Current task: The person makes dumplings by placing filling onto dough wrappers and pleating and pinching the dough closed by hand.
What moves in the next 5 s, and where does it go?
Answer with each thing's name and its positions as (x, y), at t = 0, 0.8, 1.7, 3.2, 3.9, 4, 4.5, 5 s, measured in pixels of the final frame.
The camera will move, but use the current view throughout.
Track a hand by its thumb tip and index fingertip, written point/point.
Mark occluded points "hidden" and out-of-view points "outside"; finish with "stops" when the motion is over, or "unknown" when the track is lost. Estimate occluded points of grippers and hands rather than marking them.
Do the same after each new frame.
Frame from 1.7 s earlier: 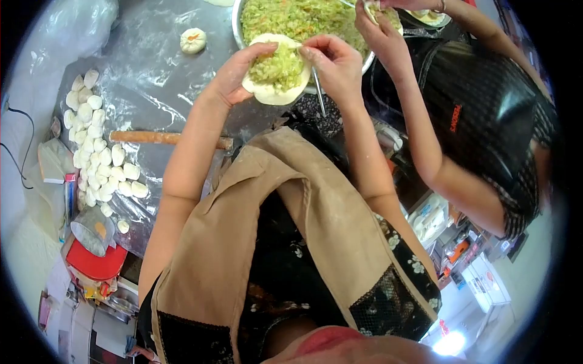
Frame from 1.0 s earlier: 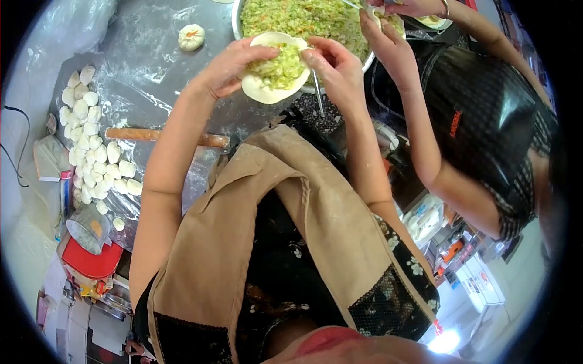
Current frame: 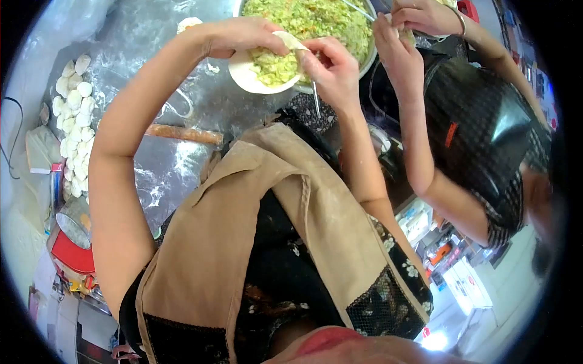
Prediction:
dough wrapper with filling (pleated bun): (269, 64) (274, 52) (291, 45) (296, 43) (303, 45) (300, 46) (297, 54) (292, 61)
left hand: (287, 53)/(291, 54) (285, 36)/(294, 32) (300, 43)/(303, 25) (288, 40)/(306, 27) (310, 37)/(312, 31) (308, 40)/(313, 34) (303, 48)/(315, 39) (294, 49)/(309, 44)
right hand: (301, 55)/(304, 51) (309, 49)/(313, 44) (319, 50)/(325, 47) (320, 57)/(323, 49) (322, 53)/(329, 47) (323, 53)/(330, 47) (316, 55)/(322, 50) (308, 63)/(313, 53)

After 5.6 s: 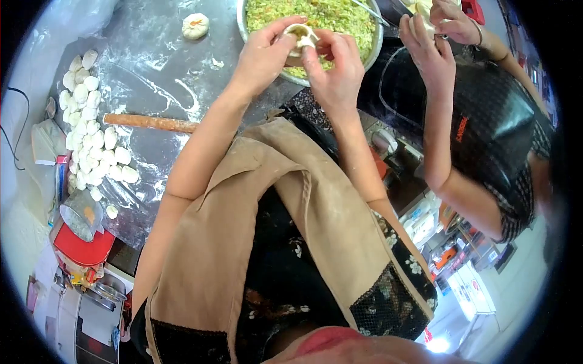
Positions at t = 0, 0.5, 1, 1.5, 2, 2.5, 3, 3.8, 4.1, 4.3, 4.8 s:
dough wrapper with filling (pleated bun): (299, 41) (295, 52) (259, 53) (211, 81) (201, 105) (212, 92) (222, 81) (250, 83) (245, 89) (248, 88) (244, 67)
left hand: (295, 36)/(307, 20) (291, 41)/(312, 32) (226, 26)/(265, 27) (171, 60)/(214, 58) (175, 75)/(214, 72) (192, 60)/(225, 63) (189, 55)/(229, 53) (229, 49)/(265, 61) (225, 55)/(259, 65) (227, 55)/(262, 65) (205, 47)/(245, 40)
right hand: (309, 48)/(317, 42) (307, 51)/(313, 46) (272, 59)/(278, 47) (219, 87)/(210, 86) (202, 115)/(190, 116) (215, 107)/(194, 101) (227, 95)/(229, 90) (316, 44)/(312, 46) (313, 36)/(311, 41) (314, 37)/(313, 41) (248, 74)/(253, 68)

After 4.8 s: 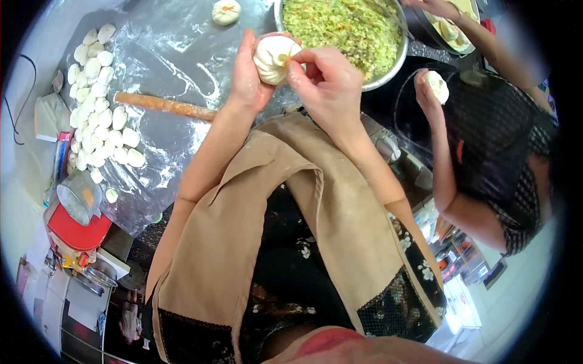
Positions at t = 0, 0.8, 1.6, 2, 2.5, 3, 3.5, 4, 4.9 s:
dough wrapper with filling (pleated bun): (277, 60) (230, 59) outside stops
dough wrapper with filling (pleated bun): hidden hidden outside outside (202, 0) (309, 79) (320, 83) (331, 63) (316, 65)
metal spoon: (342, 87) (342, 87) (342, 87) (342, 87) (380, 65) (373, 65) (360, 68) (346, 79) (371, 70)
left hand: (245, 33)/(286, 33) (195, 43)/(232, 32) outside outside (172, 9)/outside (291, 59)/(312, 53) (309, 61)/(326, 59) (308, 39)/(332, 36) (296, 36)/(319, 36)
right hand: (294, 67)/(300, 61) (233, 75)/(218, 46) outside (377, 111)/(379, 100) (382, 76)/(386, 73) (375, 66)/(372, 71) (371, 70)/(364, 65) (350, 103)/(353, 91) (380, 72)/(372, 64)

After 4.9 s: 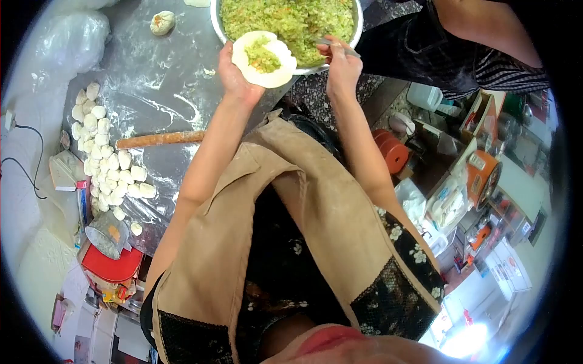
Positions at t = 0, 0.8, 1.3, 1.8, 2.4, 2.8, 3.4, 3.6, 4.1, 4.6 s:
dough wrapper with filling (pleated bun): (263, 59) (262, 43) (248, 51) (268, 38) (261, 49) (264, 54) (266, 56) (264, 55) (263, 54) (257, 53)
metal spoon: (326, 43) (329, 47) (325, 47) (283, 43) (296, 67) stops
left hand: (231, 41)/(257, 32) (226, 29)/(256, 16) (213, 40)/(244, 27) (229, 26)/(258, 10) (222, 28)/(264, 18) (234, 29)/(269, 24) (244, 24)/(274, 27) (247, 22)/(274, 27) (256, 35)/(271, 33) (252, 31)/(266, 31)
right hand: (335, 41)/(325, 37) (336, 62)/(336, 52) (337, 46)/(327, 45) (287, 76)/(287, 62) (290, 36)/(287, 38) (293, 30)/(293, 28) (291, 36)/(291, 27) (290, 36)/(290, 30) (295, 36)/(295, 33) (287, 37)/(287, 27)

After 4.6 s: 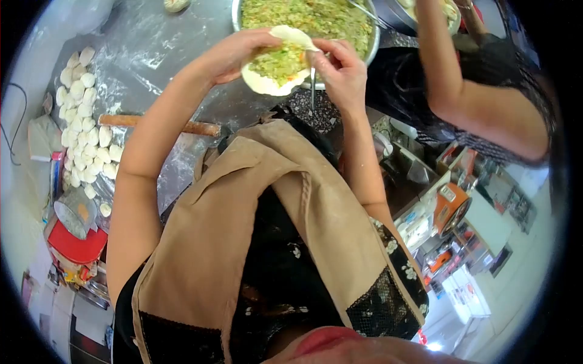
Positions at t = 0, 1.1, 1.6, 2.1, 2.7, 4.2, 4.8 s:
dough wrapper with filling (pleated bun): (277, 61) (259, 63) (251, 70) (277, 34) (284, 38) (274, 27) (266, 35)
left hand: (280, 39)/(291, 41) (276, 44)/(282, 47) (270, 53)/(278, 53) (286, 27)/(291, 14) (289, 39)/(301, 32) (280, 33)/(279, 9) (269, 27)/(271, 13)
right hand: (312, 55)/(315, 45) (295, 56)/(300, 50) (284, 61)/(286, 49) (302, 40)/(306, 33) (307, 45)/(310, 33) (296, 36)/(301, 33) (288, 41)/(292, 36)

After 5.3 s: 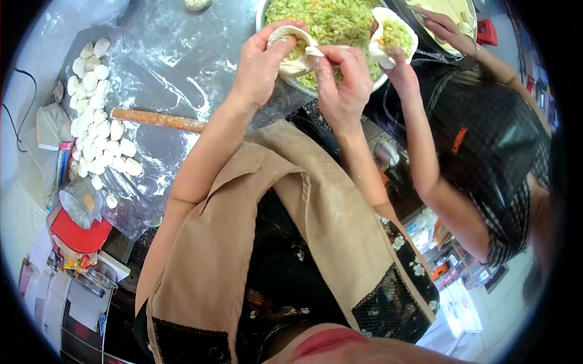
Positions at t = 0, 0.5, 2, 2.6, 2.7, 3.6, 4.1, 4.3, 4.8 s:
dough wrapper with filling (pleated bun): (293, 51) (294, 57) (271, 73) (268, 84) (267, 84) (263, 94) (260, 63) (264, 69) (251, 81)
left hand: (289, 39)/(297, 23) (283, 44)/(302, 30) (262, 36)/(294, 49) (275, 40)/(295, 61) (253, 30)/(301, 71) (269, 45)/(297, 58) (220, 41)/(271, 34) (231, 40)/(276, 41) (229, 55)/(262, 58)
right hand: (316, 58)/(320, 52) (313, 56)/(319, 48) (296, 74)/(293, 63) (290, 85)/(284, 78) (289, 86)/(293, 78) (284, 94)/(267, 86) (269, 77)/(279, 69) (273, 83)/(277, 77) (308, 24)/(313, 13)

